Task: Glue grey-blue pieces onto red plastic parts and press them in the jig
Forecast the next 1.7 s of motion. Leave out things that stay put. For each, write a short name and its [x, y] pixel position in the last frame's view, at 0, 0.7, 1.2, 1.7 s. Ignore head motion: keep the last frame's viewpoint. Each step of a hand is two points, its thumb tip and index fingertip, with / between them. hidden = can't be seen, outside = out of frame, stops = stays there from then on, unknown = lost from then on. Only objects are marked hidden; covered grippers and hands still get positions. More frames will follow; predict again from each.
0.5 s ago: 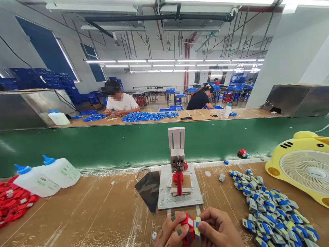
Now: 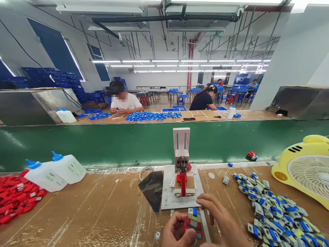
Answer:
red-handled press lever: [183, 184] [182, 185] [190, 178] [188, 193]
red plastic part: hidden [168, 190] [184, 180] [182, 179]
right hand: [199, 244]/[191, 208] [181, 187]/[184, 188] [186, 168]/[196, 182] [182, 188]/[186, 193]

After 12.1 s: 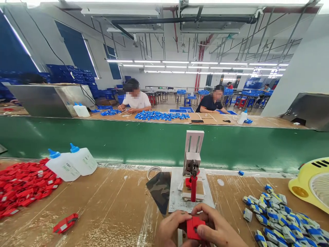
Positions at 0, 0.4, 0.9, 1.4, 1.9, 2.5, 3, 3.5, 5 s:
red-handled press lever: [194, 189] [194, 198] [205, 187] [195, 189] [194, 188] [210, 195] [213, 191] [204, 201] [202, 192]
red plastic part: [195, 228] [178, 183] [193, 181] [189, 181] [189, 182] [195, 183] stops
red plastic part: [66, 224] [66, 224] [66, 224] [66, 224] [66, 224] [66, 224] [66, 224] [66, 224] [143, 202]
left hand: [195, 236]/[191, 216] [175, 189]/[176, 185] [191, 187]/[192, 182] [188, 188]/[191, 181] [189, 190]/[190, 176] [194, 190]/[195, 180] [194, 190]/[196, 181] [195, 188]/[196, 180] [145, 206]/[147, 206]
right hand: [198, 230]/[190, 218] [189, 197]/[193, 201] [205, 184]/[213, 198] [190, 201]/[190, 202] [211, 213]/[212, 217] [204, 186]/[207, 199] [204, 181]/[207, 198] [195, 199]/[196, 205] [225, 198]/[221, 198]

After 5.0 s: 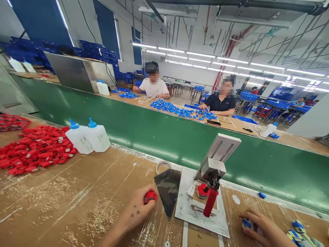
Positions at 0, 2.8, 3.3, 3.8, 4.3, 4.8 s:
red-handled press lever: [211, 202] hidden hidden [216, 209] [217, 210] [246, 170]
red plastic part: [150, 197] [202, 187] [203, 189] [201, 188] [202, 189] [195, 195]
left hand: [152, 201]/[153, 202] [205, 202]/[208, 196] [206, 202]/[207, 196] [210, 202]/[210, 190] [208, 204]/[208, 187] [194, 207]/[201, 202]

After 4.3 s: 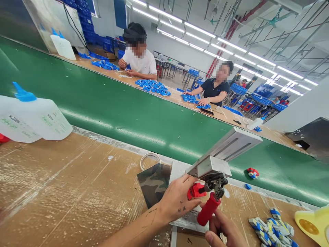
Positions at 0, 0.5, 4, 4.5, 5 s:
red-handled press lever: [209, 209] [273, 183] hidden [254, 156] [254, 156]
red plastic part: [196, 191] [186, 198] hidden hidden hidden
red plastic part: hidden hidden outside [18, 237] [157, 229]
left hand: [199, 203]/[200, 184] [185, 210]/[193, 202] outside unknown
right hand: [204, 231]/[192, 211] [308, 197]/[244, 181] unknown

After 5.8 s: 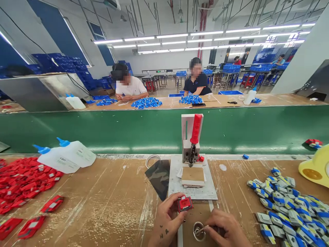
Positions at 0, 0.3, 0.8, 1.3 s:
red plastic part: [185, 204] [185, 208] [189, 214] [185, 209]
thin wooden glue stick: [201, 230] [208, 223] [195, 213] [204, 219]
left hand: [183, 212]/[185, 196] [181, 217]/[186, 199] [185, 223]/[190, 205] [180, 217]/[187, 201]
right hand: [202, 225]/[201, 232] [213, 214]/[215, 228] [200, 204]/[200, 217] [206, 209]/[211, 225]

